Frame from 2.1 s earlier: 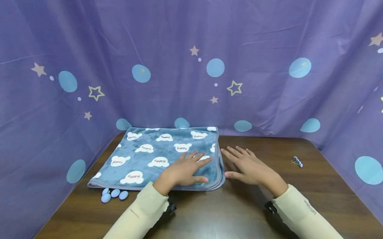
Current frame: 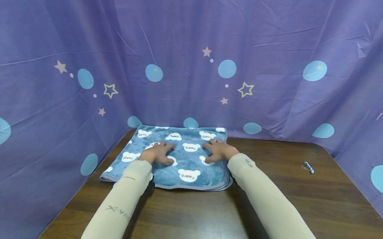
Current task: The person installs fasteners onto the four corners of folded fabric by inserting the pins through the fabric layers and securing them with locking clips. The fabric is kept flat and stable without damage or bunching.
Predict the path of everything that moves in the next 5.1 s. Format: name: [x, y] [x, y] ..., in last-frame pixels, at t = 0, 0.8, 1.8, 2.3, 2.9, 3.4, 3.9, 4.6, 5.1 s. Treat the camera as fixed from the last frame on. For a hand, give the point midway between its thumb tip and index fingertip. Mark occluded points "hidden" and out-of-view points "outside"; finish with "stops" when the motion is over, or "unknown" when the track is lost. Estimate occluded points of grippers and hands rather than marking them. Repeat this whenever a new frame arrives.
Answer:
blue bear-print blanket: [172, 155] [176, 156] [189, 158] [200, 159] [213, 160] [222, 162] stops
left hand: [170, 156] [175, 157] [187, 159] [197, 160] [209, 162] [219, 161] [220, 161] [239, 172] [254, 186]
right hand: [198, 153] [203, 155] [215, 157] [225, 158] [238, 160] [247, 160] [250, 161] [265, 154] [283, 157]

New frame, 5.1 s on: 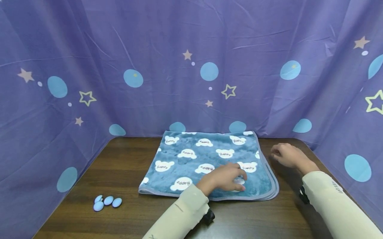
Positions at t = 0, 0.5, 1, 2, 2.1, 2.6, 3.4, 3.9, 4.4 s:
blue-headed fastener pin: [294, 166] [294, 166] [294, 166] [290, 166] [289, 165] [275, 154] [247, 150] [244, 151] [240, 147]
left hand: [242, 186] [249, 196] [247, 197] [254, 171] [252, 167] [241, 153] [231, 143] stops
right hand: [267, 155] [282, 157] [290, 165] [285, 168] [284, 167] [271, 156] [244, 153] [240, 152] [236, 147]

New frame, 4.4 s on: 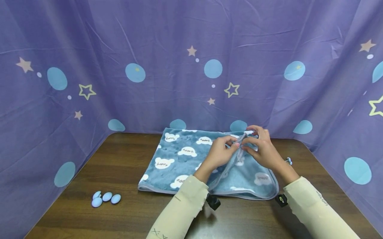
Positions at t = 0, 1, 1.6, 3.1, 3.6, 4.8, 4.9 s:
left hand: [235, 142] [233, 141] [233, 141] [169, 158] [138, 173] [116, 199] [117, 198]

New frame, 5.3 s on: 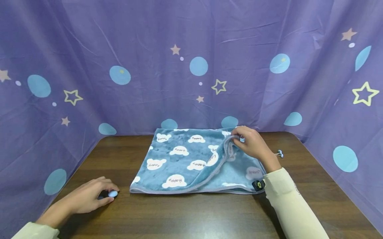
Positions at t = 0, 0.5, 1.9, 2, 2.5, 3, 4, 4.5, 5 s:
round blue locking cap: [113, 194] [116, 178] [171, 151] [176, 150] [193, 144] [204, 141] [215, 137] [216, 139] [219, 140]
left hand: [113, 196] [116, 178] [169, 152] [173, 151] [190, 145] [202, 140] [212, 137] [212, 139] [215, 140]
right hand: [228, 138] [228, 138] [227, 138] [226, 138] [223, 138] [219, 142] [217, 145] [217, 144] [220, 143]

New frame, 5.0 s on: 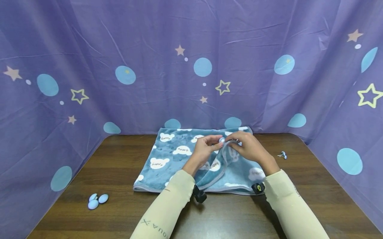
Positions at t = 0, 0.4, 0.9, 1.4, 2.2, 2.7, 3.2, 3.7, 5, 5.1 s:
blue-headed fastener pin: hidden hidden hidden [226, 141] [195, 127] [184, 132] [183, 137] stops
left hand: [219, 140] [220, 138] [225, 144] [218, 137] [186, 125] [175, 130] [175, 140] [174, 143] [224, 168] [230, 173]
right hand: [223, 143] [226, 142] [226, 143] [239, 142] [262, 151] [276, 156] [278, 159] stops

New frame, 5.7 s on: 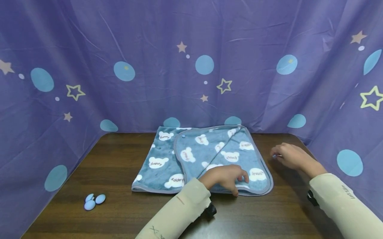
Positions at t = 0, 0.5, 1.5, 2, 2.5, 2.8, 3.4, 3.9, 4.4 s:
blue-headed fastener pin: [275, 157] [265, 151] [251, 141] [239, 142] [237, 142] [237, 141] [236, 140] [235, 140] hidden
left hand: [239, 189] [247, 180] [227, 140] [223, 135] [225, 135] stops
right hand: [270, 157] [261, 153] [246, 141] [236, 143] [232, 144] [233, 142] [234, 141] [233, 133] [232, 136]

